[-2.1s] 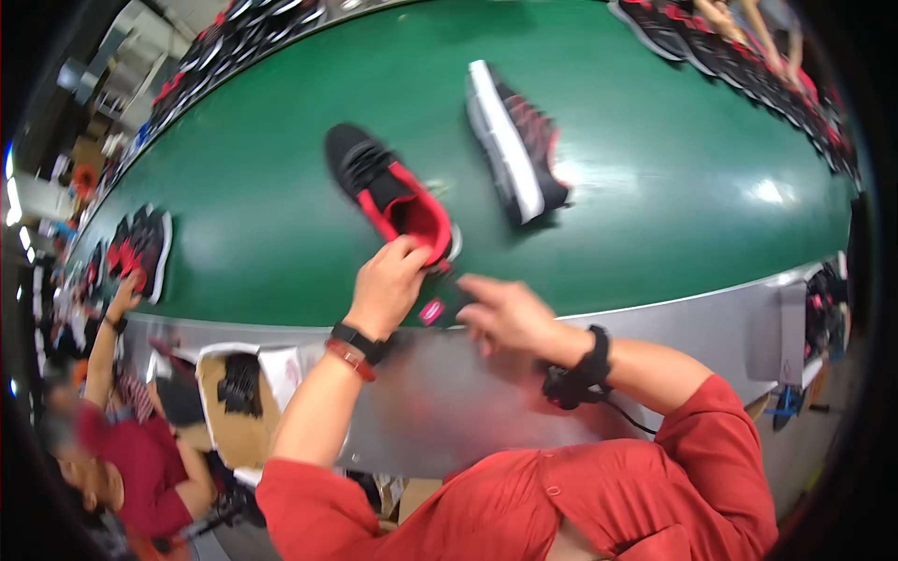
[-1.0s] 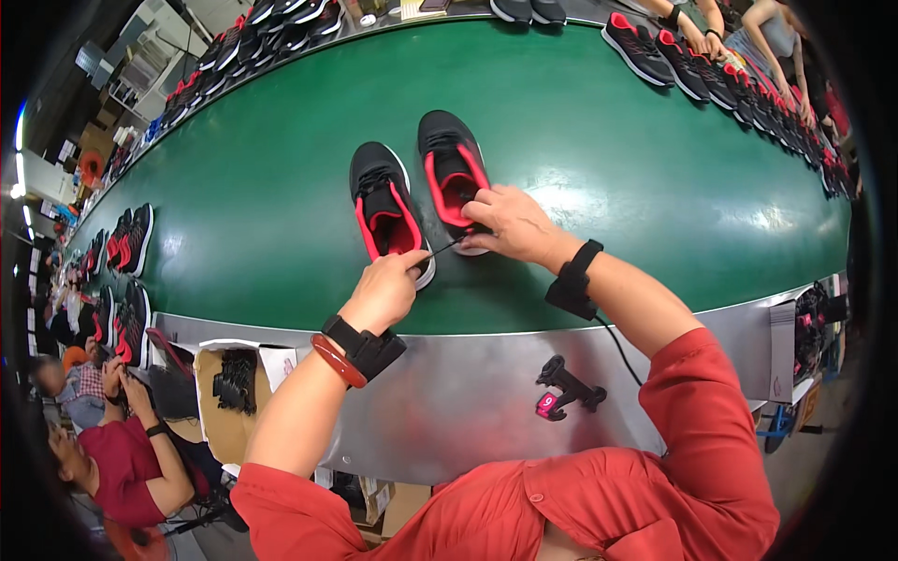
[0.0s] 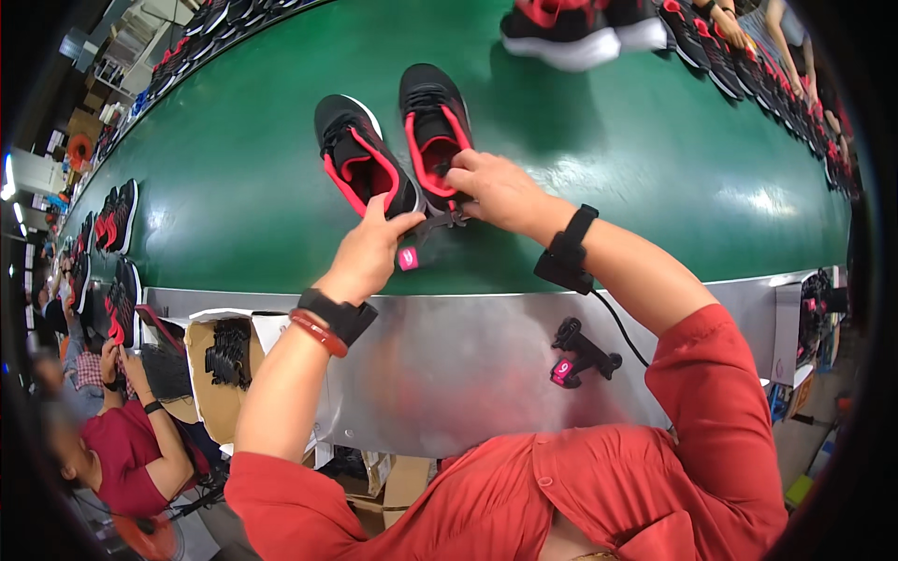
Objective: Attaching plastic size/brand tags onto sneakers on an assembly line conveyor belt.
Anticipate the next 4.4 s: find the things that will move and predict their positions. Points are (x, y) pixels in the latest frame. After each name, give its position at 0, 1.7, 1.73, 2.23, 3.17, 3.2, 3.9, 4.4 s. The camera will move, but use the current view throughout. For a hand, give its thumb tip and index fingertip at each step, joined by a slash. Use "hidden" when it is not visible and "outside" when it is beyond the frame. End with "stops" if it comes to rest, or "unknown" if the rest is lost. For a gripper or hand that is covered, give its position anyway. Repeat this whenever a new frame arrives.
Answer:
black and red sneaker: (363, 157) (295, 180) stops
black and red sneaker: (436, 136) (361, 155) stops
black and red sneaker: hidden (439, 127) (439, 128) (451, 135) (444, 140) (444, 140) (427, 142) (406, 138)
black and red sneaker: hidden (573, 127) (573, 127) (573, 127) (536, 123) (535, 123) (523, 113) (433, 125)
black plastic hanger tag: (428, 233) (326, 240) stops
black plastic hanger tag: hidden (534, 231) (532, 231) (511, 231) (490, 202) (490, 201) (468, 193) (372, 220)
left hand: (381, 238)/(413, 210) (493, 210)/(503, 199) (492, 210)/(502, 199) (478, 201)/(484, 187) (457, 217)/(483, 195) (456, 219)/(480, 198) (443, 207)/(456, 195) (411, 183)/(448, 150)
right hand: (461, 205)/(450, 178) (534, 240)/(535, 258) (532, 242)/(533, 260) (512, 245)/(523, 263) (547, 200)/(542, 170) (543, 202)/(541, 172) (505, 184)/(509, 163) (570, 344)/(580, 318)

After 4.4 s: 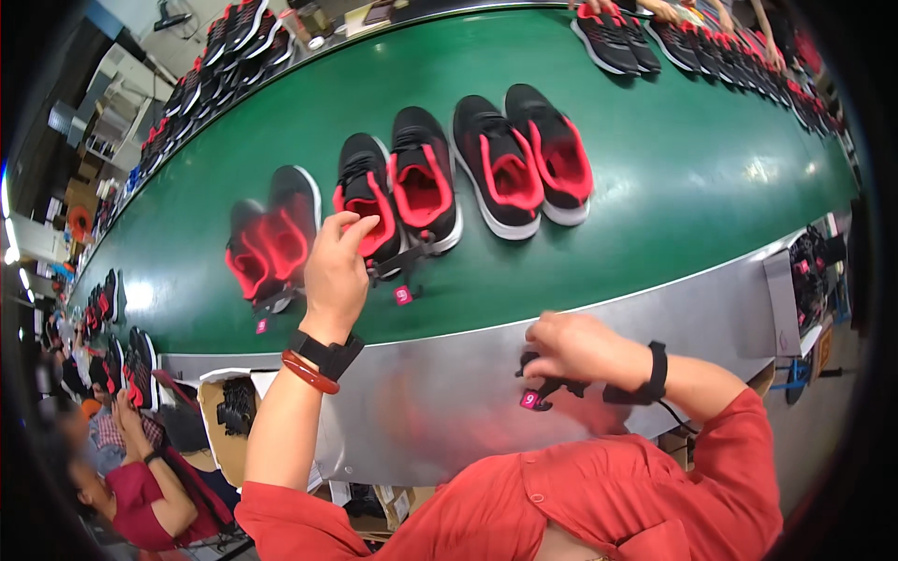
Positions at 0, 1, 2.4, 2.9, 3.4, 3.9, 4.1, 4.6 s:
black and red sneaker: (366, 199) (270, 239) stops
black and red sneaker: (497, 167) (457, 172) (432, 187) (418, 182) (385, 187) (361, 181) (320, 214) (320, 214)
black and red sneaker: (550, 153) (550, 153) (490, 160) (472, 162) (422, 172) stops
black plastic hanger tag: (542, 373) (510, 281) (485, 231) (477, 255) (401, 253) stops
black plastic hanger tag: hidden (554, 381) (554, 381) (554, 381) (547, 381) (550, 375) (558, 368) (568, 334)
left hand: (357, 250)/(382, 215) (486, 255)/(491, 241) (446, 255)/(460, 239) (441, 254)/(452, 238) (415, 255)/(424, 250) (378, 261)/(404, 224) (461, 274)/(489, 250) (491, 301)/(512, 294)
right hand: (532, 369)/(539, 343) (518, 276)/(515, 284) (513, 226)/(524, 206) (499, 229)/(487, 201) (542, 391)/(546, 364) (559, 369)/(560, 366) (573, 370)/(578, 360) (581, 345)/(583, 343)

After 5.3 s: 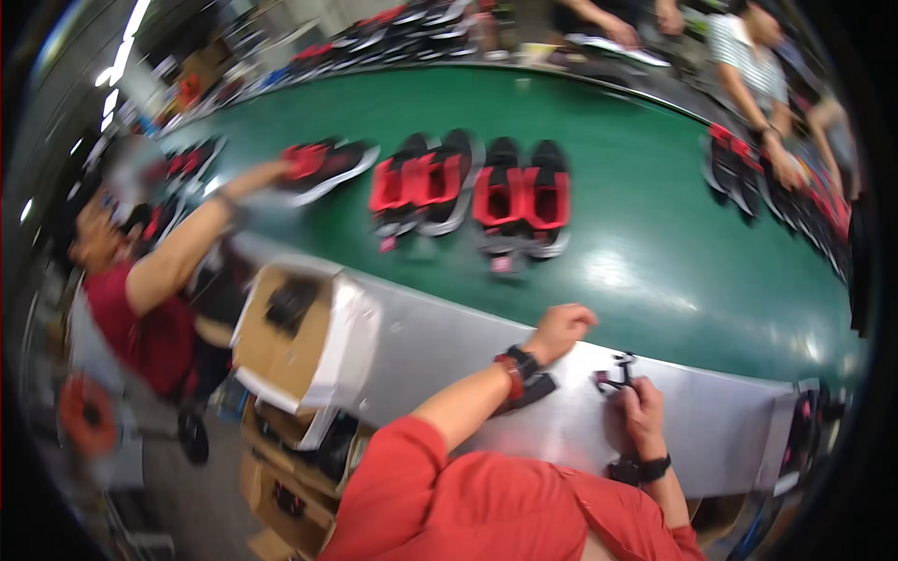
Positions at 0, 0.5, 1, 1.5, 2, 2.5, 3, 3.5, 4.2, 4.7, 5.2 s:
black and red sneaker: hidden (601, 215) (596, 215) (595, 216) (581, 216) (570, 214) (570, 202) (546, 206) (386, 163) (306, 186) (306, 186)
black and red sneaker: hidden (670, 194) (670, 194) (670, 194) (652, 198) (640, 208) (620, 222) (600, 220) (430, 174) (335, 184) (335, 184)
black plastic hanger tag: (619, 374) (614, 371) (610, 285) (602, 311) (596, 263) (592, 266) (584, 283) (585, 283) (426, 248) (305, 224) (305, 224)
left hand: (578, 322)/(591, 321) (563, 321)/(581, 323) (575, 267)/(587, 252) (579, 290)/(609, 273) (570, 279)/(582, 262) (570, 275)/(579, 267) (565, 241)/(585, 226) (594, 243)/(578, 244) (391, 192)/(399, 188) (297, 194)/(298, 197) (302, 325)/(285, 295)
right hand: (626, 389)/(624, 392) (620, 383)/(620, 378) (611, 306)/(612, 285) (606, 306)/(591, 304) (638, 257)/(644, 238) (616, 275)/(623, 256) (622, 295)/(627, 260) (613, 343)/(613, 337) (625, 345)/(625, 343) (627, 343)/(625, 341) (617, 337)/(615, 336)

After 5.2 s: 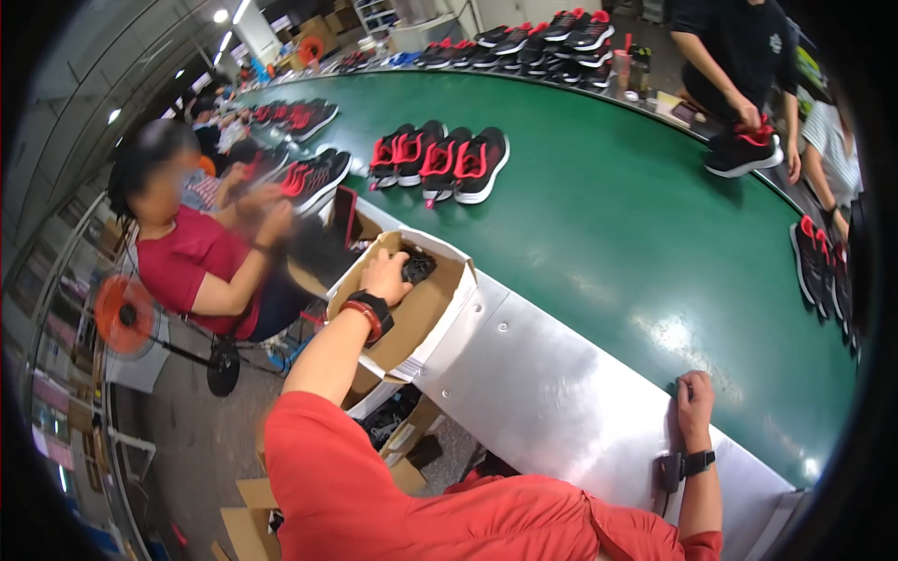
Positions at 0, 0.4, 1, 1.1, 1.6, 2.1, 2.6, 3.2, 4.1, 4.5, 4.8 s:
bundle of black plastic hanger tags: (414, 265) (559, 332) (630, 393) (616, 396) (606, 426) (593, 451) (597, 452) (663, 420) (656, 438) (608, 398) (590, 387)
left hand: (411, 288)/(403, 256) (531, 350)/(556, 311) (595, 428)/(592, 357) (609, 417)/(616, 370) (618, 435)/(617, 415) (586, 488)/(609, 457) (570, 473)/(622, 433) (654, 429)/(670, 410) (633, 462)/(655, 450) (600, 418)/(611, 406) (592, 398)/(603, 387)
right hand: (686, 386)/(685, 384) (641, 400)/(669, 361) (607, 430)/(657, 368) (599, 432)/(649, 372) (607, 466)/(610, 447) (594, 479)/(595, 469) (621, 482)/(630, 473) (639, 507)/(640, 512) (643, 473)/(676, 434) (606, 426)/(613, 410) (635, 436)/(644, 406)

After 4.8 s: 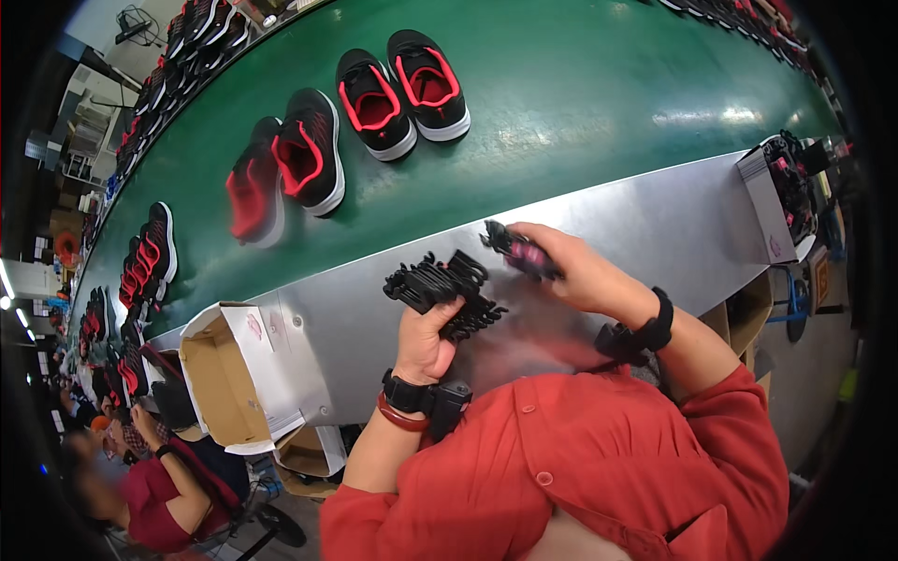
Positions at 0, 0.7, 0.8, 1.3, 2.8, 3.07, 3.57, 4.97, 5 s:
black and red sneaker: (257, 182) (257, 182) (257, 182) (253, 173) (230, 195) (220, 199) (236, 180) (224, 182) (222, 185)
black and red sneaker: (312, 151) (312, 151) (312, 151) (301, 160) (260, 167) (249, 170) (263, 148) (234, 151) (234, 151)
bundle of black plastic hanger tags: (443, 293) (449, 264) (458, 263) (667, 358) (408, 205) (355, 299) (414, 284) stops
small bunch of black hanger tags: (522, 251) (433, 274) stops
left hand: (456, 299)/(456, 277) (472, 279)/(456, 217) (450, 294)/(446, 238) (293, 221)/(265, 185) (267, 210)/(252, 199) (270, 205)/(254, 198) (289, 198)/(273, 178) (237, 229)/(243, 195) (234, 233)/(241, 200)
right hand: (541, 279)/(518, 248) (469, 313)/(451, 297) (488, 295)/(473, 281) (680, 379)/(678, 351) (471, 218)/(459, 186) (380, 288)/(368, 273) (384, 291)/(380, 279) (243, 200)/(245, 214) (239, 194)/(248, 210)

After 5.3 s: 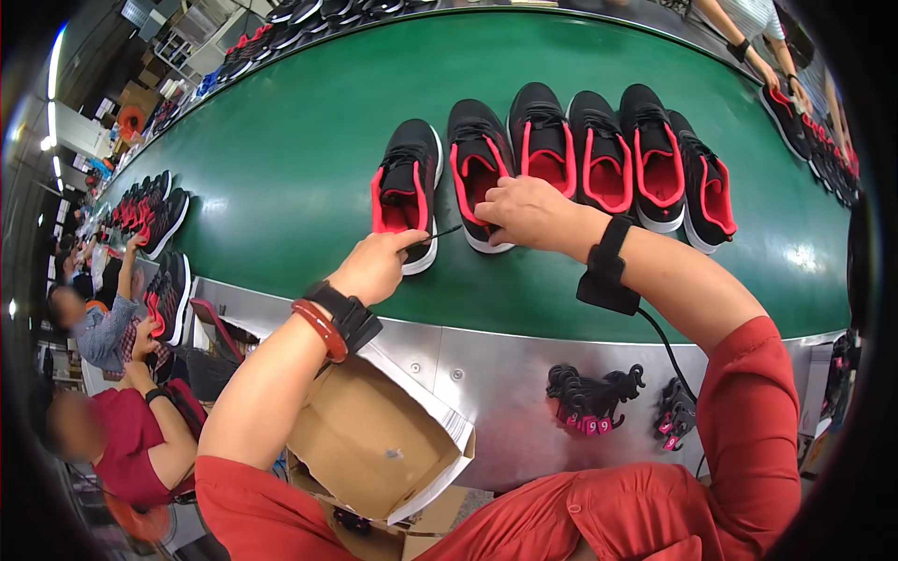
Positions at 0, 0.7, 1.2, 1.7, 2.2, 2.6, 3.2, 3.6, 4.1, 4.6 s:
black and red sneaker: (407, 194) (408, 193) (380, 225) stops
black and red sneaker: (480, 171) (474, 162) (444, 218) stops
black and red sneaker: (542, 144) (542, 144) (542, 144) (542, 144) (542, 144) (542, 144) (480, 172) (470, 178) stops
bundle of black plastic hanger tags: (592, 398) (592, 398) (592, 398) (592, 398) (592, 398) (606, 426) (646, 432) stops
black plastic hanger tag: (441, 234) (438, 243) (369, 301) stops
black plastic hanger tag: hidden hidden hidden hidden hidden hidden (565, 301) (522, 292) stops
white cardboard box: (379, 435) (379, 435) (415, 432) (424, 504) (349, 473) (366, 495) hidden hidden hidden hidden
left hand: (398, 260)/(424, 238) (399, 265)/(426, 253) (362, 322)/(399, 256) (326, 483)/(325, 464) (329, 503)/(322, 494) (286, 469)/(277, 458) (467, 238)/(483, 228) (476, 266)/(490, 253) stops
right hand: (496, 242)/(494, 222) (482, 246)/(478, 231) (542, 265)/(528, 239) (607, 342)/(601, 329) (637, 389)/(628, 374) (629, 430)/(614, 400) (572, 290)/(575, 305) (527, 291)/(524, 303) (525, 296)/(517, 306) (525, 296)/(522, 310)

